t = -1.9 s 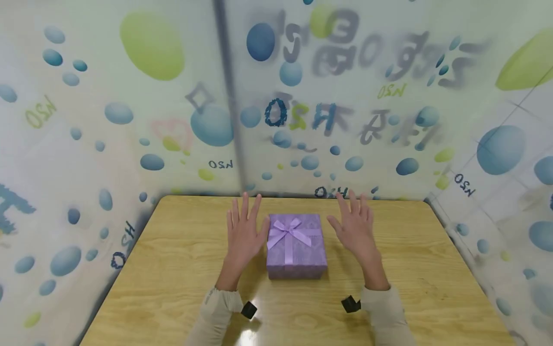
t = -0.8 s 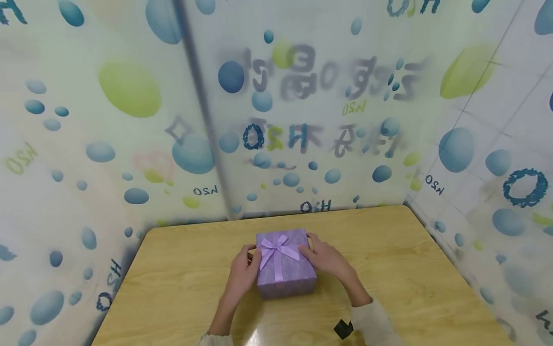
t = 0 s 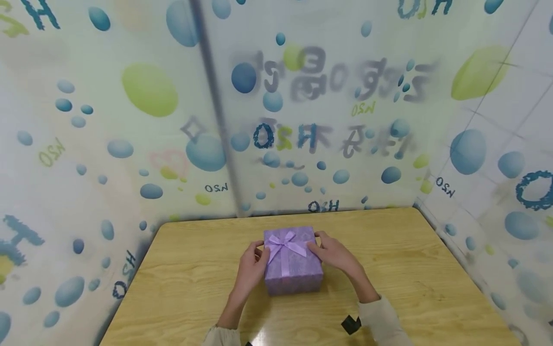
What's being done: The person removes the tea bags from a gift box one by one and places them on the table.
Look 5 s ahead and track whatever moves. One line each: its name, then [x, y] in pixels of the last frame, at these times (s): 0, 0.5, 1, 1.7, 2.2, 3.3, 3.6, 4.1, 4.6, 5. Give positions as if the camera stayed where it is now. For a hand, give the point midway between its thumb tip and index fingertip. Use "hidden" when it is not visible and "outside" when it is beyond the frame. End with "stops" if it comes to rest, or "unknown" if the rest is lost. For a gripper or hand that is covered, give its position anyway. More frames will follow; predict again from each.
purple gift box lid with ribbon bow: [292, 254] [292, 252] [292, 251] [291, 250] [291, 247] [271, 244] [258, 246] [237, 248] [219, 257] [217, 262]
left hand: [263, 246] [262, 244] [263, 242] [265, 249] [265, 245] [246, 246] [232, 249] [211, 254] [190, 263] [188, 267]
right hand: [306, 240] [306, 237] [306, 238] [306, 246] [305, 242] [286, 239] [272, 242] [252, 247] [233, 265] [230, 270]

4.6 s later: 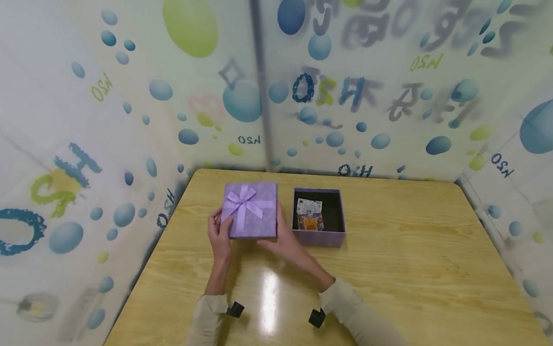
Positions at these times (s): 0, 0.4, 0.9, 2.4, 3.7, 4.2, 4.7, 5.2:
purple gift box lid with ribbon bow: [250, 210] [247, 214] [242, 218] stops
left hand: [223, 212] [221, 215] [215, 219] [212, 218] [279, 203] [288, 205] stops
right hand: [262, 219] [258, 223] [253, 227] [254, 228] [326, 200] [326, 202] [314, 207] [311, 215]

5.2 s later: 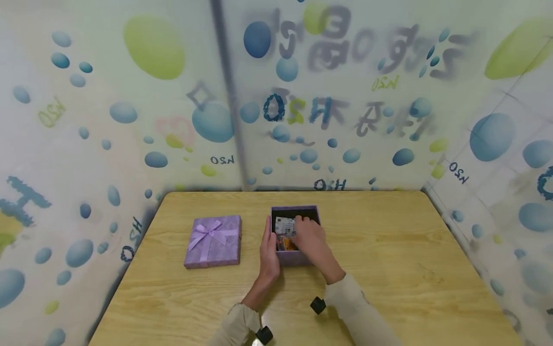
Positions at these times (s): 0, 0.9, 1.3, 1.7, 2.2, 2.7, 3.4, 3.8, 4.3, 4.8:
dark tea bag with orange label: [288, 243] [287, 237] [285, 240] [285, 239] [284, 239] [285, 239] [283, 235] [282, 235] [282, 229] [286, 221]
right hand: [290, 232] [287, 233] [287, 238] [287, 235] [284, 228] [286, 230] [285, 231] [283, 229] [281, 222] [289, 213]

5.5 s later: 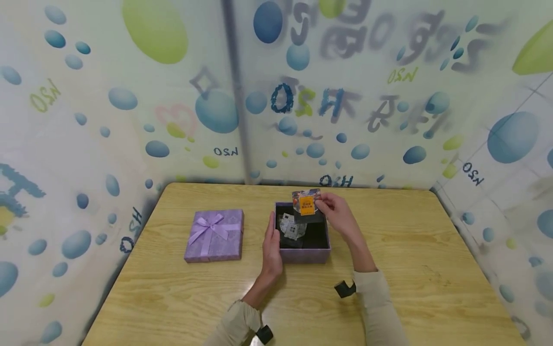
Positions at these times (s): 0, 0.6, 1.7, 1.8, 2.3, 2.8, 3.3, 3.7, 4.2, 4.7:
dark tea bag with orange label: [308, 207] [321, 208] [344, 206] [344, 208] stops
right hand: [312, 201] [326, 202] [348, 202] [347, 202] [348, 211] [348, 209] [351, 201] [322, 198] [291, 225] [293, 230]

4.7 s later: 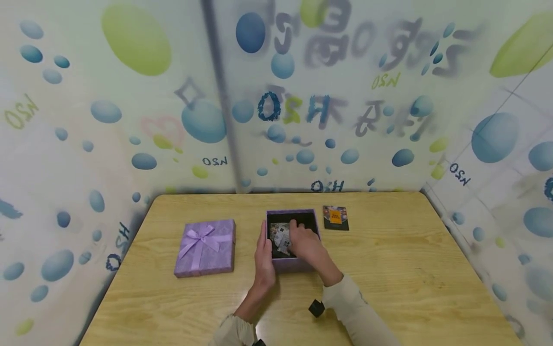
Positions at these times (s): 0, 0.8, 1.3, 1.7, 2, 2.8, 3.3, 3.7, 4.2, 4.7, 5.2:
tea bag with white patterned top: [281, 238] [282, 237] [280, 236] [280, 237] [281, 235] [280, 230] [279, 227] [282, 223] [288, 218] [300, 217] [318, 211]
right hand: [286, 238] [285, 236] [285, 231] [284, 230] [282, 227] [280, 225] [282, 224] [284, 215] [292, 209] [304, 208] [321, 205]

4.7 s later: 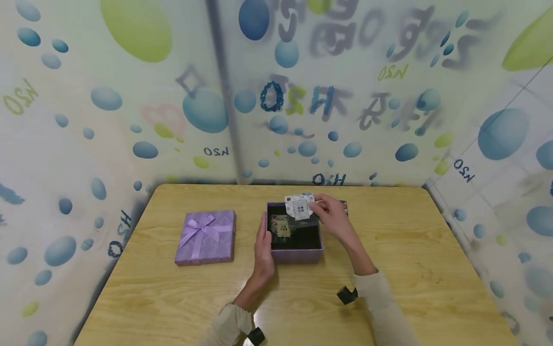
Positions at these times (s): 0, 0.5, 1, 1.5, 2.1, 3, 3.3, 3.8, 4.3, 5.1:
tea bag with white patterned top: [301, 210] [319, 205] [328, 203] [336, 202] [348, 202] [360, 206] [365, 210] stops
right hand: [305, 202] [322, 199] [333, 198] [341, 197] [353, 195] [366, 200] [370, 204] [372, 208] stops

